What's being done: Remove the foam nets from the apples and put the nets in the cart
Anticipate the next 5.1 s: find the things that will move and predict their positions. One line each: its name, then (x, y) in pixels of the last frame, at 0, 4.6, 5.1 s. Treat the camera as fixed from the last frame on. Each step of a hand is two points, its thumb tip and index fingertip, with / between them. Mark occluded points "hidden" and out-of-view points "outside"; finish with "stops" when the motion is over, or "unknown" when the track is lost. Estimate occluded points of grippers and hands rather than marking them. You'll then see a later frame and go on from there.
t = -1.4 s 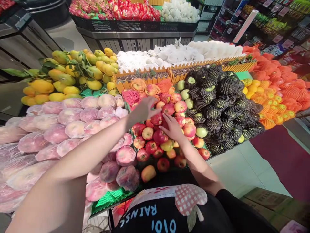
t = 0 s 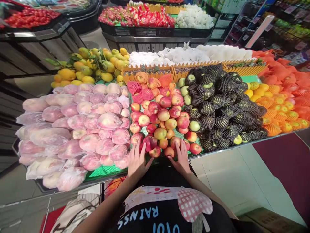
red foam net: hidden (121, 189) (148, 183)
left hand: (152, 157)/(145, 141) (120, 193)/(118, 192) unknown
right hand: (169, 156)/(177, 142) (192, 186)/(187, 178) (178, 184)/(175, 177)

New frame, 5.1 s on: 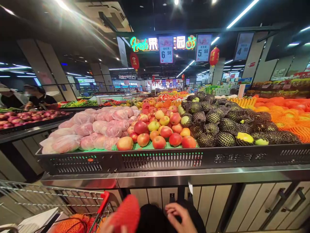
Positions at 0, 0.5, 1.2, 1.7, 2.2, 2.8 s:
red foam net: (122, 214) (163, 218) (163, 228) (162, 228) outside (174, 230)
red-yellow apple: (159, 142) (159, 142) (159, 142) (156, 141) (145, 177) (149, 217)
right hand: (169, 216)/(167, 206) (167, 223)/(167, 219) (167, 218)/(166, 222) (166, 220)/(165, 223) (165, 228)/(164, 231) (177, 211)/(177, 218)

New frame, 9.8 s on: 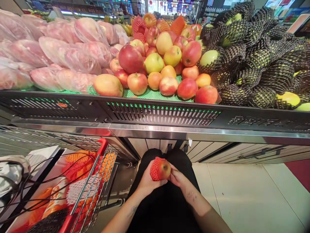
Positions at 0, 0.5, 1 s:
red foam net: (155, 170) (160, 168) (151, 80)
red-yellow apple: (162, 170) (162, 168) (154, 81)
left hand: (166, 180)/(161, 160) (163, 177)/(162, 158) (162, 92)/(142, 65)

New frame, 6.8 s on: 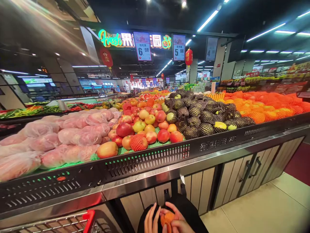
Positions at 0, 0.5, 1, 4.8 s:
orange foam net: (168, 221) (159, 220) (163, 229) outside
red apple: (176, 137) (176, 137) (176, 137) (161, 223)
left hand: (162, 224)/(160, 213) (156, 225)/(156, 214) (166, 229)/outside outside/(168, 222)
right hand: (171, 227)/(166, 206) (163, 219)/(166, 222) (169, 218)/(170, 225) (164, 210)/(166, 207)

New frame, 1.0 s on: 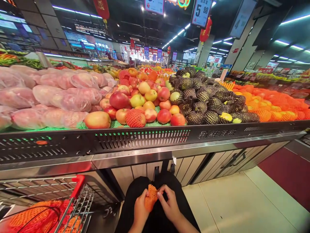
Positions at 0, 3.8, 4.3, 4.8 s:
orange foam net: (151, 197) (160, 201) (155, 198) (157, 195)
red apple: (178, 120) (151, 195) (150, 197) (154, 195)
left hand: (154, 197)/(151, 200) (156, 205)/(156, 191) (150, 194)/(150, 185) (150, 192)/(152, 185)
right hand: (159, 191)/(158, 196) (154, 183)/(156, 181) (153, 185)/(154, 184) (157, 179)/(159, 181)

